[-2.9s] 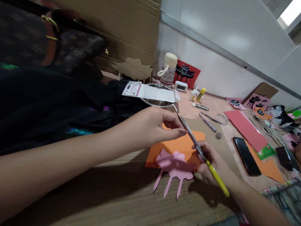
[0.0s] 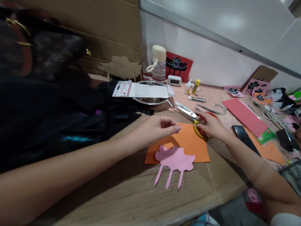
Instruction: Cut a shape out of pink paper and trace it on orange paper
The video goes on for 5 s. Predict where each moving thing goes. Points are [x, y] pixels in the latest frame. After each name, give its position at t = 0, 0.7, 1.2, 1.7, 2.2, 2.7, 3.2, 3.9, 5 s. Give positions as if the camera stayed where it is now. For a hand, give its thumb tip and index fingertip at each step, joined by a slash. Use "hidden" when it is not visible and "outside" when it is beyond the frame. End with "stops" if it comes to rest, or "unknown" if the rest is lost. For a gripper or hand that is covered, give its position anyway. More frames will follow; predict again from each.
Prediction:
pink paper cutout with three prongs: [174, 159] [174, 159] [174, 159] [174, 159] [166, 148] [168, 154] [164, 149] [165, 150] [162, 145]
orange paper sheet: [181, 142] [181, 142] [174, 123] [171, 125] stops
tiny pink paper piece: [181, 128] [182, 133] [181, 135] [185, 136] [187, 148] [182, 151] [181, 144] [179, 149] [184, 139]
left hand: [185, 129]/[179, 133] [183, 134]/[179, 139] [181, 136]/[179, 139] [184, 137]/[181, 141] [168, 184]/[176, 154] [171, 186]/[181, 153] [163, 166]/[167, 138] [164, 155]/[168, 136] [161, 139]/[165, 131]
right hand: [198, 124]/[193, 114] [194, 163]/[189, 146] [187, 155]/[181, 133] [183, 136]/[184, 136] [186, 147]/[186, 150] [183, 152]/[183, 155] [185, 145]/[182, 149] [180, 151]/[180, 155] [185, 138]/[184, 141]

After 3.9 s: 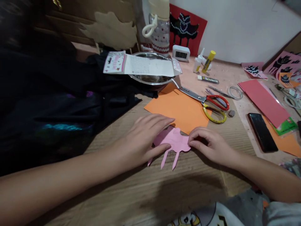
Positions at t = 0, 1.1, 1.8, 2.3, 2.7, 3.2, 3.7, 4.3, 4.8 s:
pink paper cutout with three prongs: [172, 139] [169, 134] [166, 131] [168, 129] [167, 128] [165, 130] [166, 128] [167, 131] [166, 131]
tiny pink paper piece: [189, 142] [194, 129] [191, 117] [192, 119] [192, 117] [187, 129] stops
left hand: [171, 144]/[174, 123] [167, 127]/[171, 117] [165, 120]/[167, 115] [167, 122]/[167, 117] [165, 121]/[167, 116] [163, 123]/[167, 121] [165, 124]/[168, 122] [166, 123]/[169, 120] [164, 123]/[169, 119]
right hand: [189, 141]/[189, 146] [194, 126]/[192, 129] [194, 115]/[191, 117] [193, 119]/[191, 118] [196, 121]/[192, 120] [201, 136]/[192, 139] [197, 145]/[191, 143] [216, 99]/[211, 100] [211, 85]/[212, 88]

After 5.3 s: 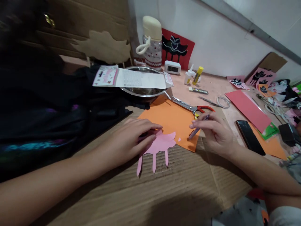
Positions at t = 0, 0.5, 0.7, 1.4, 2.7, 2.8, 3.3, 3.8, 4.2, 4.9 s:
pink paper cutout with three prongs: [158, 143] [159, 145] [159, 144] [158, 145] [147, 143] [147, 143] [147, 143] [147, 143] [166, 147] [169, 141]
purple pen: [198, 127] [201, 130] [203, 130] [230, 110] [205, 124] [205, 123] [201, 125] [201, 125] [212, 128] [193, 136]
left hand: [157, 136]/[160, 131] [157, 138]/[160, 133] [156, 139]/[160, 133] [156, 138]/[160, 132] [193, 156]/[191, 148] [192, 155]/[190, 147] [192, 154]/[187, 151] [191, 154]/[187, 150] [177, 135]/[177, 134] [174, 145]/[175, 136]
right hand: [201, 126]/[192, 130] [201, 131]/[193, 134] [203, 130]/[195, 131] [213, 100]/[204, 93] [215, 84]/[219, 110] [213, 86]/[217, 109] [211, 86]/[213, 113] [199, 84]/[207, 113] [228, 80]/[204, 108] [185, 151]/[181, 149]

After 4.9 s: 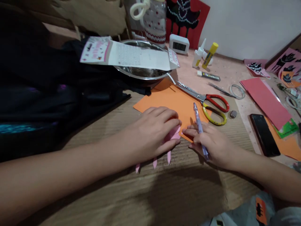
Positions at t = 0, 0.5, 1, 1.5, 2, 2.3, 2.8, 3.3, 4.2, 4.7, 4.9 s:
pink paper cutout with three prongs: [172, 134] [165, 152] stops
tiny pink paper piece: [184, 132] [183, 133] [184, 134] [185, 135] [185, 134] [186, 134] hidden hidden [190, 124] [188, 126] [188, 127]
purple pen: [200, 130] [203, 130] [206, 124] [203, 128] [205, 127] [203, 124] [203, 127] [201, 126] [192, 118] stops
left hand: [178, 138]/[180, 127] [181, 135]/[181, 133] [181, 139]/[184, 136] [188, 134]/[183, 134] [186, 134]/[185, 133] [186, 134]/[185, 132] [184, 135]/[186, 134] [188, 134]/[184, 135] [190, 125]/[184, 130] unknown
right hand: [190, 145]/[186, 143] [194, 144]/[189, 145] [191, 143]/[192, 141] [202, 146]/[193, 142] [199, 144]/[195, 143] [199, 141]/[196, 142] [199, 139]/[196, 141] [200, 140]/[198, 141] [190, 130]/[192, 126] [190, 125]/[190, 124] [189, 125]/[189, 128]

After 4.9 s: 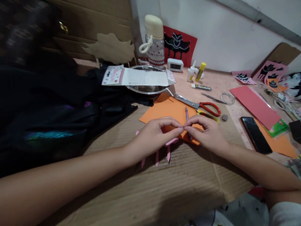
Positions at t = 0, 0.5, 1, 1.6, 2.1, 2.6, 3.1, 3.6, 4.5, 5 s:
pink paper cutout with three prongs: [168, 142] [168, 142] [158, 136] [163, 131] [163, 127] [160, 122] [159, 126] stops
left hand: [184, 128]/[182, 134] [184, 130]/[183, 135] [159, 180]/[169, 147] [163, 142]/[162, 120] [162, 121]/[164, 115] [168, 137]/[169, 138] [170, 148]/[175, 136] [170, 152]/[176, 135] [171, 151]/[177, 138] [170, 153]/[177, 138]
right hand: [184, 127]/[184, 130] [184, 127]/[184, 129] [182, 128]/[183, 132] [182, 128]/[184, 132] [182, 127]/[184, 132] [180, 127]/[181, 130] [180, 127]/[181, 130] [181, 127]/[182, 130] [188, 148]/[185, 146] [188, 147]/[186, 146]

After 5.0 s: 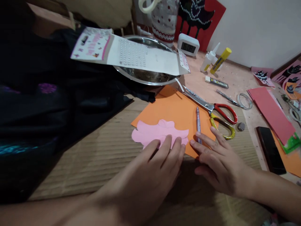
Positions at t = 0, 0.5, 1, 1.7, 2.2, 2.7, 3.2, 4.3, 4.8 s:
metal tweezers: [230, 100] [230, 100] [230, 100] [228, 99] [229, 99] [228, 99] [230, 115] hidden hidden
left hand: [173, 169]/[183, 148] [175, 168]/[182, 150] [170, 165]/[180, 149] [176, 167]/[182, 151] [179, 164]/[182, 147] [175, 162]/[182, 147] [177, 164]/[182, 148] [178, 163]/[183, 146] [180, 164]/[183, 145]
right hand: [197, 166]/[195, 163] [201, 154]/[192, 156] [198, 157]/[192, 151] [231, 100]/[229, 98] [235, 101]/[233, 99] [234, 102]/[230, 102] [229, 120]/[228, 116] unknown

